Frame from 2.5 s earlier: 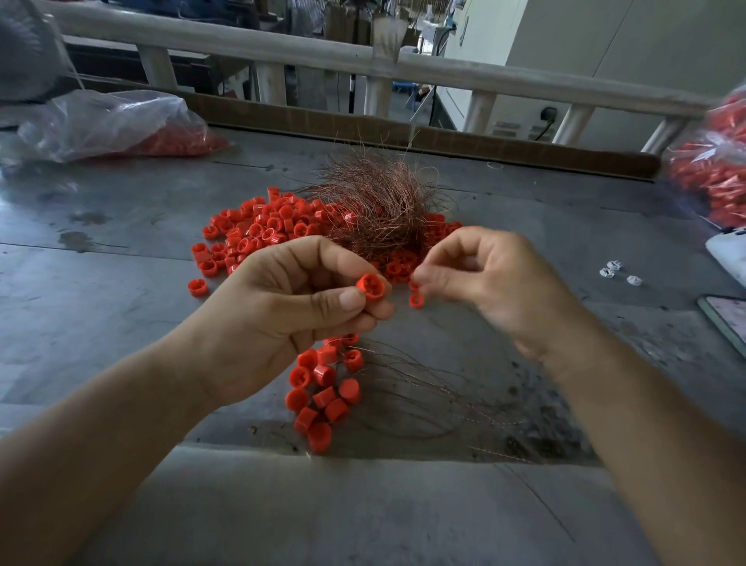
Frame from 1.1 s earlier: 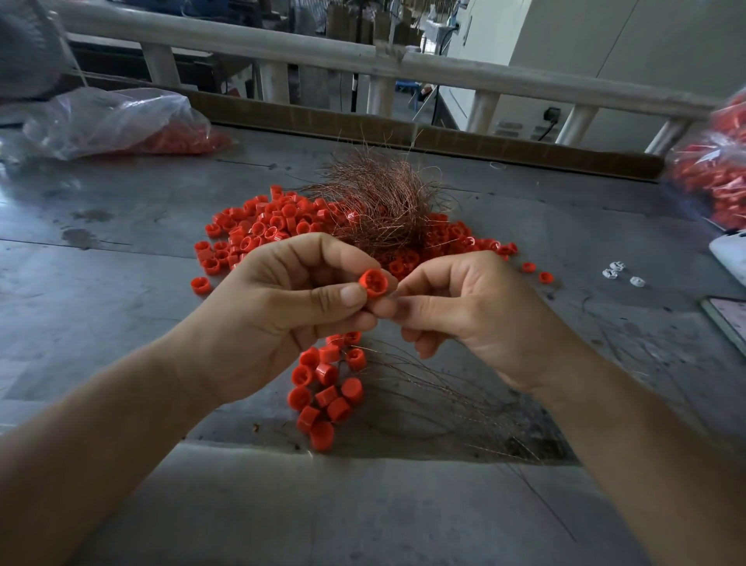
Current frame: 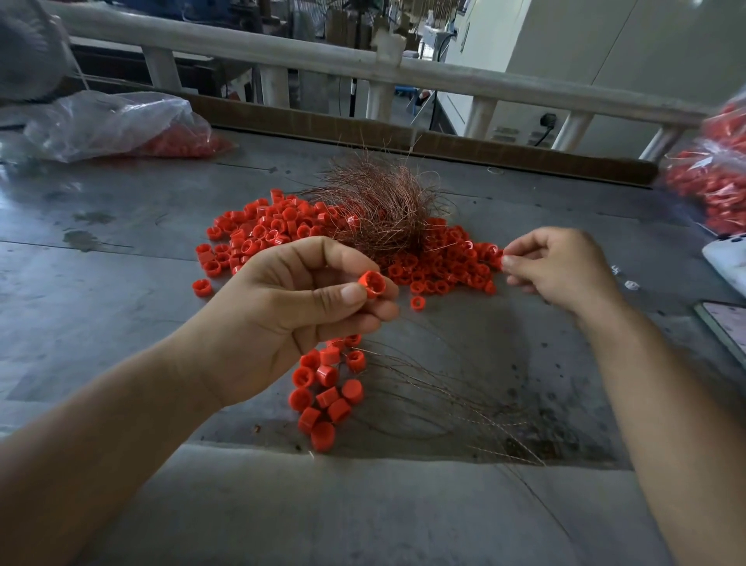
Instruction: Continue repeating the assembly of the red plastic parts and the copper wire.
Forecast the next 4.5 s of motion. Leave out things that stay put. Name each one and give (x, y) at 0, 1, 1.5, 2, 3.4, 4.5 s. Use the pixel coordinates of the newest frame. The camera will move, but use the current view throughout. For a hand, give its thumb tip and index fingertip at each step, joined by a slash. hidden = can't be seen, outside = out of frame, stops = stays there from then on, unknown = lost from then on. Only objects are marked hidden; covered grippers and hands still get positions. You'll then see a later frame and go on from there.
red plastic cap: (372, 284) (375, 295) (369, 295) (372, 307) (386, 317) (346, 268)
small red plastic insert: (498, 263) (402, 282) (380, 295) (381, 305) (388, 315) (348, 269)
copper wire strand: (393, 313) (404, 329) (401, 337) (400, 350) (417, 371) (385, 284)
left hand: (364, 304)/(380, 282) (366, 314)/(389, 296) (368, 317)/(389, 296) (370, 323)/(390, 308) (408, 342)/(400, 246) (340, 269)/(372, 258)
right hand: (497, 260)/(498, 258) (395, 297)/(382, 278) (370, 316)/(369, 285) (367, 323)/(367, 294) (368, 325)/(367, 322) (382, 286)/(381, 288)

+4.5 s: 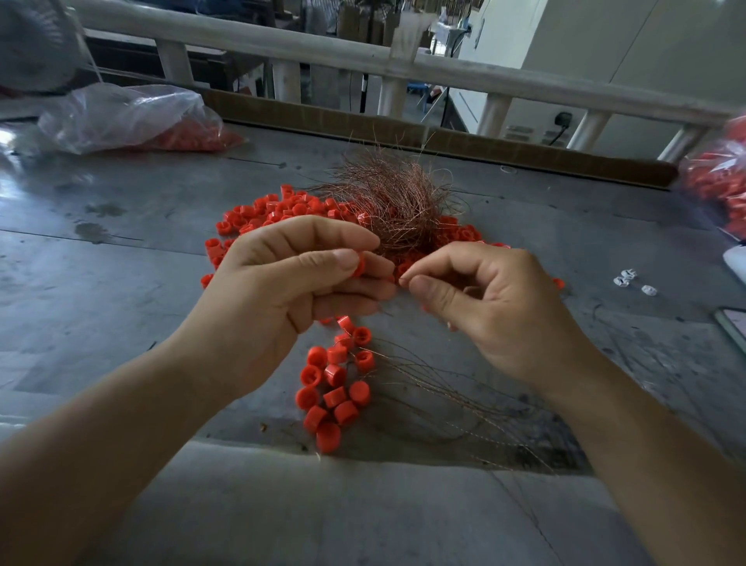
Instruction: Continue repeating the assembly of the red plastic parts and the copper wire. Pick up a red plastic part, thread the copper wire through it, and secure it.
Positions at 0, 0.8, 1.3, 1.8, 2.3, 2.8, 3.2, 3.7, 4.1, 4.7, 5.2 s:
red plastic cap: (357, 266) (335, 354) stops
copper wire strand: (396, 284) (394, 358) hidden hidden hidden hidden hidden hidden hidden hidden hidden
red plastic cap: hidden (263, 259) (289, 275) (340, 257) (356, 272) (372, 278) (377, 277) (380, 279) (385, 284) (385, 280) (392, 290)
copper wire strand: hidden hidden hidden (440, 247) (436, 249) (520, 212) (476, 216) (399, 282) (401, 283) (408, 288) (524, 421)
left hand: (350, 267)/(384, 257) (281, 267)/(286, 250) (289, 271)/(298, 254) (343, 265)/(346, 252) (367, 284)/(373, 263) (376, 301)/(379, 275) (378, 307)/(394, 269) (389, 325)/(401, 280) (375, 311)/(405, 274) (376, 307)/(403, 268) (377, 313)/(406, 280)
right hand: (393, 285)/(392, 288) (376, 342)/(387, 348) (388, 313)/(398, 324) (451, 247)/(455, 238) (441, 256)/(447, 236) (551, 173)/(554, 166) (479, 209)/(486, 194) (396, 283)/(397, 284) (396, 285)/(394, 284) (407, 290)/(391, 287) (392, 320)/(414, 285)

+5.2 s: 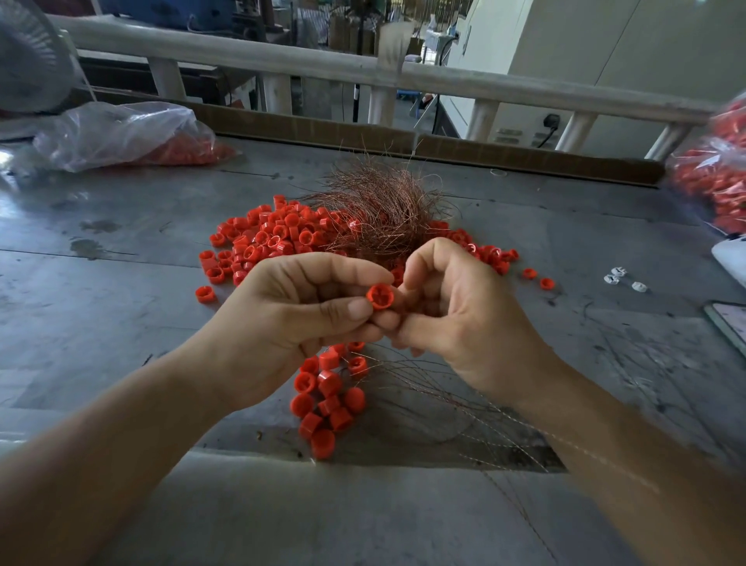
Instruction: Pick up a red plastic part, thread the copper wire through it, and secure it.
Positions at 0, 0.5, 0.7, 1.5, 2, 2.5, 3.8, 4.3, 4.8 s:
red plastic cap: (380, 296) (373, 286) (371, 285) (372, 290) (367, 291) (370, 295) (371, 312) (378, 343) (382, 329)
copper wire strand: (513, 420) (395, 329) (393, 330) (387, 335) (381, 343) (391, 347) (404, 361) (426, 386) (425, 391)
small red plastic insert: hidden hidden (491, 288) (420, 260) (384, 284) (379, 292) (375, 312) (379, 342) (384, 328)
left hand: (366, 319)/(393, 286) (360, 314)/(386, 281) (359, 313)/(385, 279) (360, 313)/(391, 282) (365, 314)/(385, 286) (368, 321)/(388, 294) (367, 340)/(387, 311) (378, 361)/(383, 308) (398, 353)/(401, 263)
right hand: (384, 325)/(403, 290) (491, 265)/(492, 266) (484, 283)/(490, 279) (414, 267)/(406, 246) (373, 294)/(371, 266) (375, 298)/(365, 267) (367, 324)/(368, 300) (364, 365)/(340, 322) (361, 344)/(359, 342)

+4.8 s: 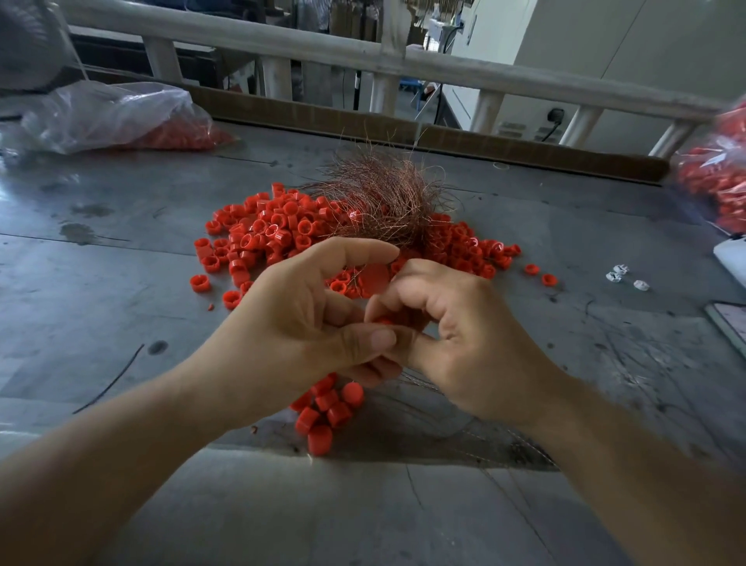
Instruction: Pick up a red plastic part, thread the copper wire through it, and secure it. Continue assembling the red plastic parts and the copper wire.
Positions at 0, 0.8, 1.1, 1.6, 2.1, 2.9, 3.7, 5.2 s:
red plastic cap: (384, 323) (316, 276) (308, 301) (323, 353) stops
copper wire strand: (425, 387) (390, 279) (382, 314) (395, 364) hidden hidden hidden hidden
small red plastic insert: (386, 322) (320, 274) (310, 301) hidden hidden hidden hidden hidden
red plastic cap: hidden hidden hidden hidden (245, 265) (297, 274) (303, 275) (346, 272)
copper wire strand: hidden hidden hidden hidden hidden hidden (453, 239) (395, 264)
left hand: (401, 348)/(404, 255) (329, 275)/(356, 235) (317, 288)/(344, 274) (249, 247)/(258, 249) (272, 272)/(276, 268) (335, 289)/(335, 275) (335, 295)/(339, 278) (377, 300)/(375, 261)
right hand: (361, 338)/(359, 336) (411, 277)/(402, 287) (384, 318)/(393, 325) (383, 331)/(395, 336) (402, 294)/(413, 306) (421, 270)/(424, 235) (478, 215)/(488, 215) (412, 258)/(406, 253)

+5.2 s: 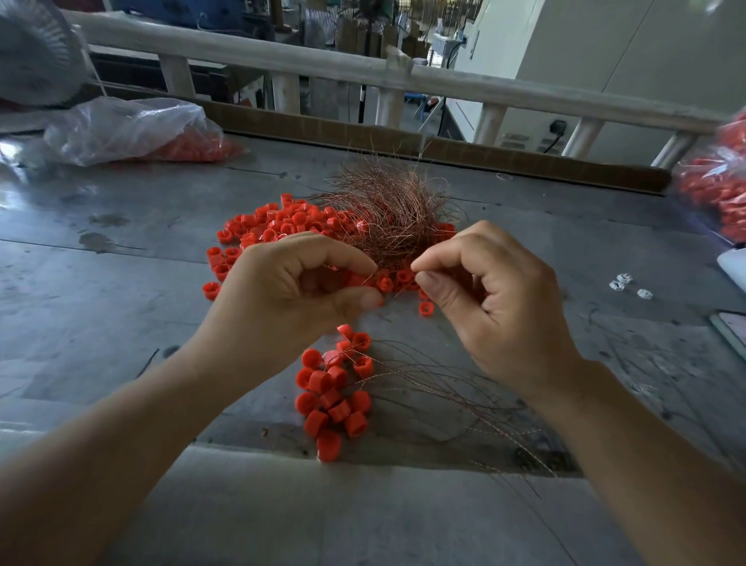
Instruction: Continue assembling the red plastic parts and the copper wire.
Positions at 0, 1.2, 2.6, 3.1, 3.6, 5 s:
red plastic cap: (356, 280) hidden (370, 294) (376, 292) (384, 294) (381, 280)
copper wire strand: (402, 272) hidden (402, 278) (397, 289) (399, 292) (407, 289)
left hand: (385, 306)/(383, 270) (329, 262)/(350, 264) (388, 317)/(390, 261) (394, 320)/(394, 285) (385, 324)/(410, 287) (369, 306)/(401, 272)
right hand: (418, 267)/(412, 262) (422, 295)/(425, 249) (410, 278)/(403, 274) (405, 283)/(397, 281) (401, 289)/(395, 291) (390, 308)/(416, 279)

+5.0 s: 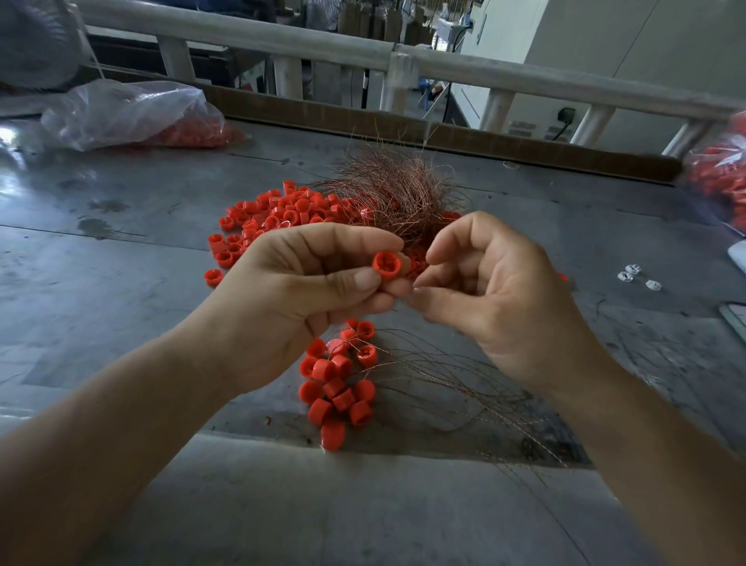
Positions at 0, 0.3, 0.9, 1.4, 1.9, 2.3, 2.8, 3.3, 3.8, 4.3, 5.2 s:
red plastic cap: (387, 265) (391, 272) (379, 257) (383, 272) (384, 279) (380, 282) (382, 287) (383, 297) (386, 293) (399, 321) hidden
copper wire strand: (413, 275) (416, 290) (408, 306) (420, 324) (417, 331) (414, 334) (412, 337) (414, 345) (422, 342) (432, 374) (395, 343)
small red plastic insert: hidden hidden (492, 277) (455, 246) (411, 275) (396, 280) (390, 286) (388, 295) (391, 292) (402, 319) hidden
left hand: (374, 292)/(408, 257) (378, 296)/(411, 267) (367, 281)/(396, 247) (370, 295)/(404, 260) (378, 303)/(404, 284) (380, 304)/(399, 280) (385, 304)/(399, 276) (383, 314)/(401, 290) (383, 312)/(407, 280) (405, 333)/(414, 273) (407, 316)/(402, 253)
right hand: (395, 295)/(423, 265) (389, 305)/(412, 278) (485, 278)/(485, 267) (457, 251)/(442, 237) (419, 277)/(405, 267) (391, 294)/(382, 260) (384, 296)/(382, 253) (382, 305)/(382, 261) (385, 303)/(383, 259) (379, 342)/(372, 317) (358, 340)/(360, 285)

